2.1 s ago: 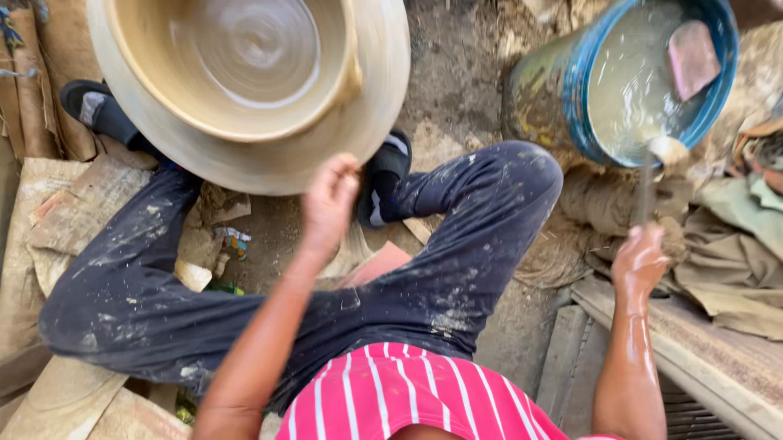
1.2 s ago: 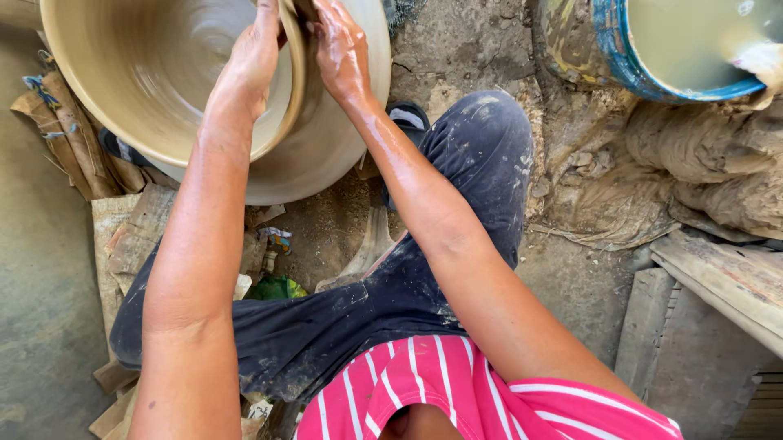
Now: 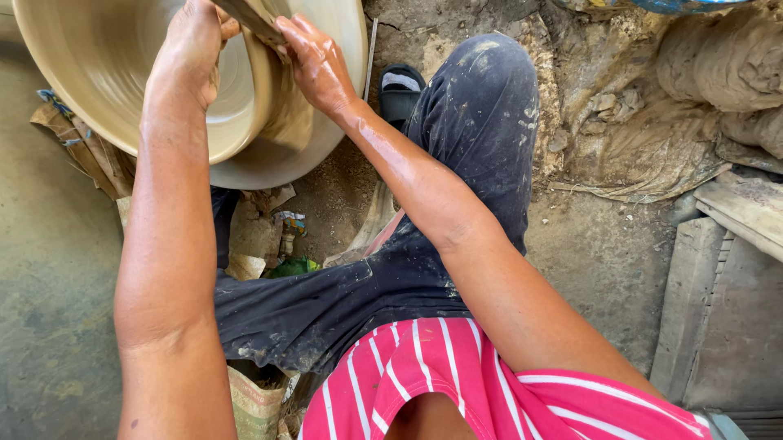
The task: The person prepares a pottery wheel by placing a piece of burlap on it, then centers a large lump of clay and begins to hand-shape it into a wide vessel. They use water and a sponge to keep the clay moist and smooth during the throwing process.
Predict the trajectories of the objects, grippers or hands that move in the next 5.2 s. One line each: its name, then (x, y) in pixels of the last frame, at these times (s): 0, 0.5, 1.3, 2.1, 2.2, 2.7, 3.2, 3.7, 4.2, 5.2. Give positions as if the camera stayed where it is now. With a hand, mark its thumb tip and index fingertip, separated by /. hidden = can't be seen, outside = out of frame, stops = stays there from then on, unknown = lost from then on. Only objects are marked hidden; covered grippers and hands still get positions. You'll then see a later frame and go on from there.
wide clay bowl: (144, 51) (151, 41) (149, 43) (149, 38) (152, 39) (158, 41) (162, 45) (167, 49) (156, 49) (228, 93)
flat wooden stick: (253, 18) (258, 19) (250, 31) (255, 32) (255, 31) (251, 35) (262, 26) (273, 15) (275, 19) (454, 9)
left hand: outside/(241, 20) outside outside/(228, 10) outside outside outside/(254, 23) outside/(264, 32) outside/(268, 32) outside/(251, 18) outside
right hand: (300, 46)/(278, 14) (300, 44)/(287, 16) (294, 50)/(281, 23) (292, 46)/(281, 26) (292, 48)/(281, 27) (294, 48)/(282, 30) (299, 44)/(288, 21) (304, 40)/(296, 12) (307, 46)/(291, 14) unknown

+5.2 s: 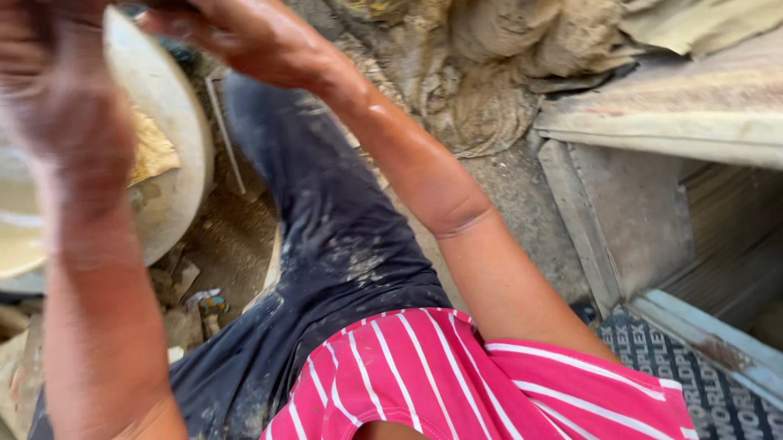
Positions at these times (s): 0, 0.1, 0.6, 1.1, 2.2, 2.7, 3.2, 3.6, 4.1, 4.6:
wide clay bowl: (15, 220) (15, 220) (15, 220) (15, 220) (48, 112) (47, 107) outside outside (17, 157) (9, 161)
round pottery wheel: (141, 159) (141, 159) (141, 159) (141, 159) (86, 134) (84, 137) (79, 165) (93, 169) (109, 160) (110, 159)
flat wooden stick: (153, 5) (262, 15) (429, 17) outside outside stops
left hand: outside outside outside/(428, 1) (180, 125)/(101, 72) (128, 249)/(124, 258) (92, 249)/(98, 245) (152, 253)/(185, 254) (181, 218)/(201, 216) (146, 245)/(178, 240) (151, 246)/(177, 238)

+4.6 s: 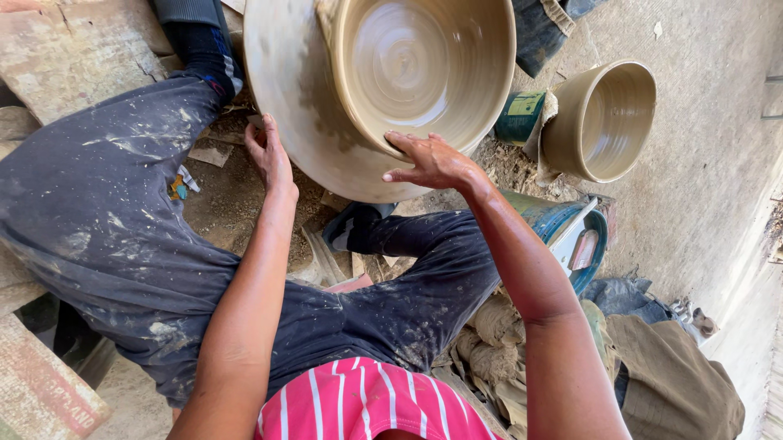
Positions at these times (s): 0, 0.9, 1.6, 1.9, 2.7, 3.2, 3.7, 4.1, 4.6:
wide clay bowl: (422, 67) (422, 71) (429, 76) (426, 71) (433, 70) (439, 77) (438, 70) stops
round pottery wheel: (361, 83) (361, 94) (361, 97) (360, 96) (372, 103) (372, 104) (361, 104) (375, 90) (396, 76)
left hand: (267, 118)/(250, 122) (278, 117)/(259, 125) (272, 114)/(257, 119) (270, 117)/(256, 121) (365, 193)/(343, 192) (377, 208)/(363, 208) (359, 195)/(348, 200) (344, 176)/(324, 170) (284, 101)/(259, 95)
right hand: (386, 181)/(389, 133) (371, 183)/(368, 133) (375, 181)/(378, 137) (362, 169)/(369, 123) (405, 171)/(428, 150) (397, 177)/(422, 155) (392, 170)/(418, 150) (386, 169)/(417, 145) (563, 259)/(561, 253)

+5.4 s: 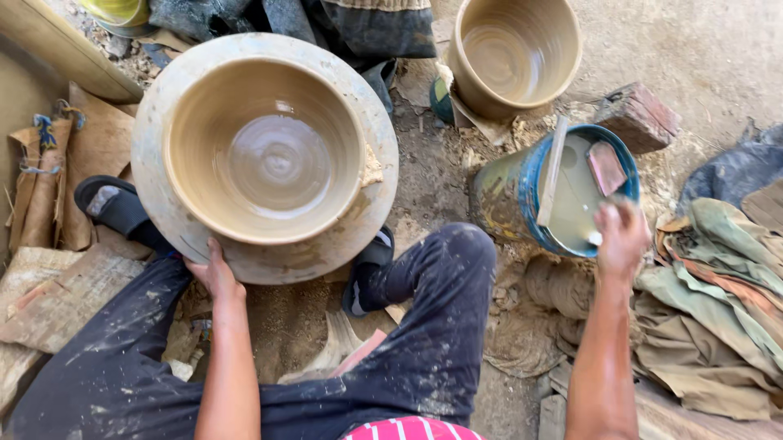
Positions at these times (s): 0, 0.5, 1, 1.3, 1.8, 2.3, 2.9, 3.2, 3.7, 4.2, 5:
wide clay bowl: (266, 152) (240, 153) (240, 153) (240, 153) (240, 153) (240, 153) (224, 149) (226, 153) (219, 153) (224, 152) (201, 152)
round pottery wheel: (266, 159) (247, 155) (241, 159) (247, 195) (247, 195) (247, 195) (234, 176) (235, 177) (237, 187) stops
thin plywood board: hidden outside outside (509, 42) (499, 275) (433, 257) (406, 247) (396, 248) (386, 249) (362, 259) (373, 236)
clay-stained burlap piece: (371, 169) (371, 169) (371, 169) (371, 169) (371, 169) (371, 169) (371, 169) (371, 169) (308, 209) (304, 218) (282, 241)
left hand: (214, 240)/(188, 246) (215, 242)/(187, 253) (189, 247)/(154, 256) (260, 255)/(223, 232) (422, 298)/(423, 268) (318, 281)/(303, 270) (208, 270)/(210, 271) (184, 270)/(167, 266) (293, 232)/(281, 235) (286, 234)/(288, 239) (253, 269)/(245, 270)
right hand: (604, 209)/(606, 200) outside outside (466, 168)/(483, 140) (598, 343)/(541, 288) (455, 290)/(450, 265) (426, 266)/(426, 250) (415, 265)/(414, 252) (409, 272)/(408, 255) (396, 272)/(384, 263) (396, 265)/(393, 256)

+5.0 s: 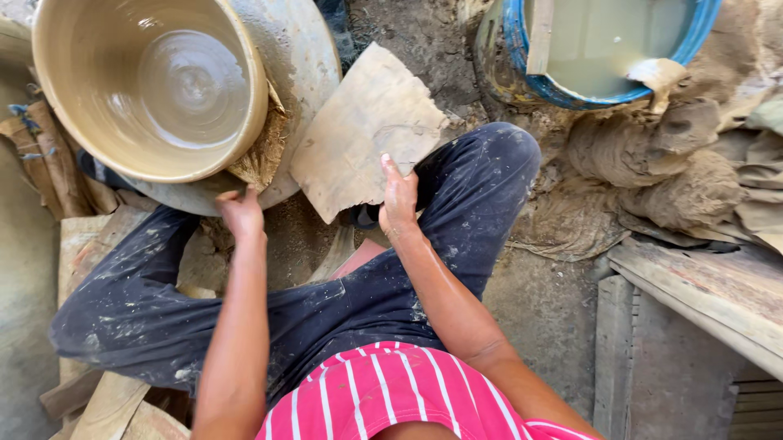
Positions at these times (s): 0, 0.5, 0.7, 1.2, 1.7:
wide clay bowl: (152, 76) (120, 94) (126, 93) (128, 100) (140, 101)
thin plywood board: (367, 128) (408, 94) (397, 104) (398, 108) (399, 112)
clay-stained burlap piece: (263, 153) (229, 182) (228, 185) (219, 187) (199, 188)
left hand: (253, 185)/(248, 187) (269, 137)/(252, 140) (262, 134)/(255, 142) (261, 154)/(257, 155) (250, 155)/(244, 155)
right hand: (384, 158)/(385, 147) (420, 139)/(423, 124) (416, 146)/(416, 133) (413, 149)/(414, 134) (414, 153)/(415, 137)

